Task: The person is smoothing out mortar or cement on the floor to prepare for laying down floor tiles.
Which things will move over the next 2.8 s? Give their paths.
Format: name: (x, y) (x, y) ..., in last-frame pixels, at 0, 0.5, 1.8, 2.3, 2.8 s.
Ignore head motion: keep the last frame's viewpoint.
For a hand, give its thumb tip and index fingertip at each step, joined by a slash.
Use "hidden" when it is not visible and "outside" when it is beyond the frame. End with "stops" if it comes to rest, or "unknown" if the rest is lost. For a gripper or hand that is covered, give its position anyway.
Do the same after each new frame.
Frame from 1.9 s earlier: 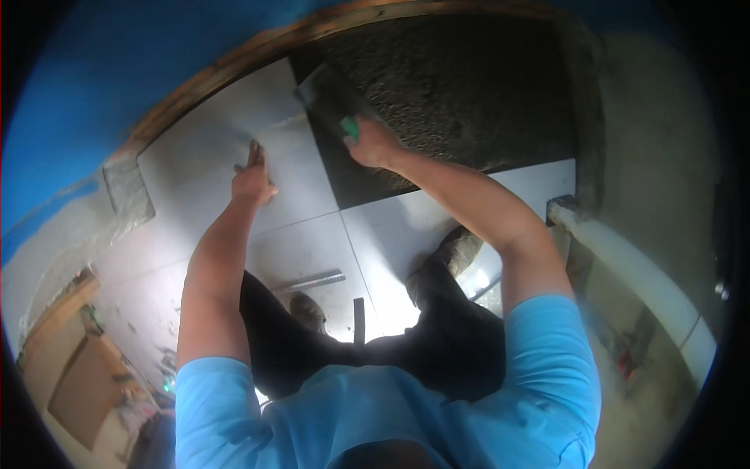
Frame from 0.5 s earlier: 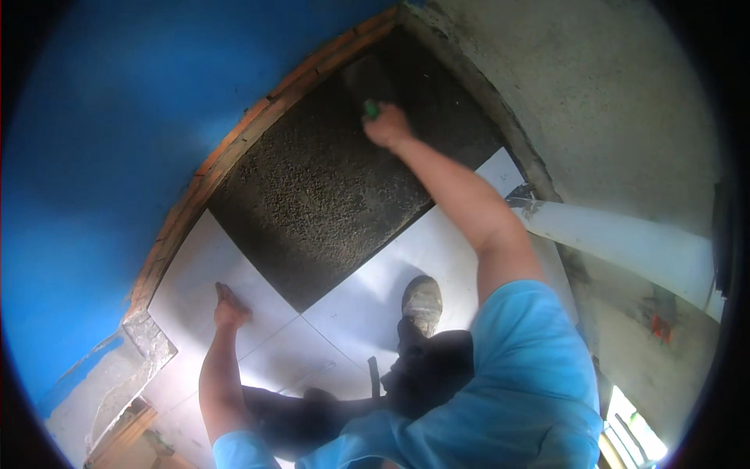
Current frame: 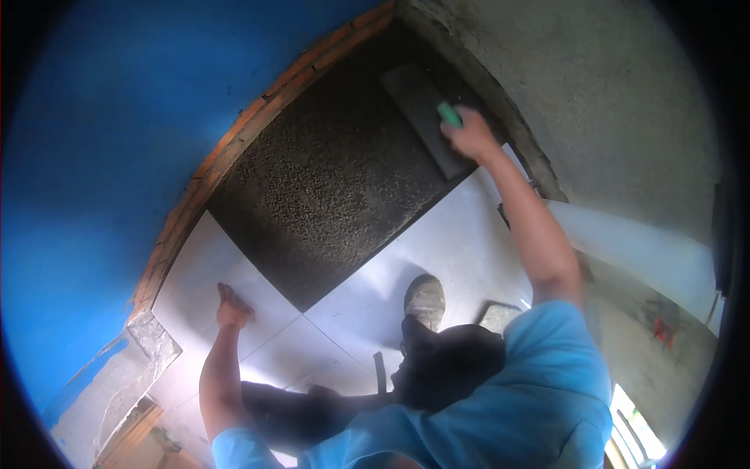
steel trowel with green handle: (429, 118) (429, 130) (511, 375) (486, 172) (472, 173)
left hand: (249, 311)/(226, 285) (249, 311)/(228, 285) (209, 256)/(191, 226) unknown
right hand: (444, 127)/(449, 117) (426, 119)/(430, 116) (523, 387)/(518, 383) (462, 167)/(471, 169) (454, 161)/(455, 166)

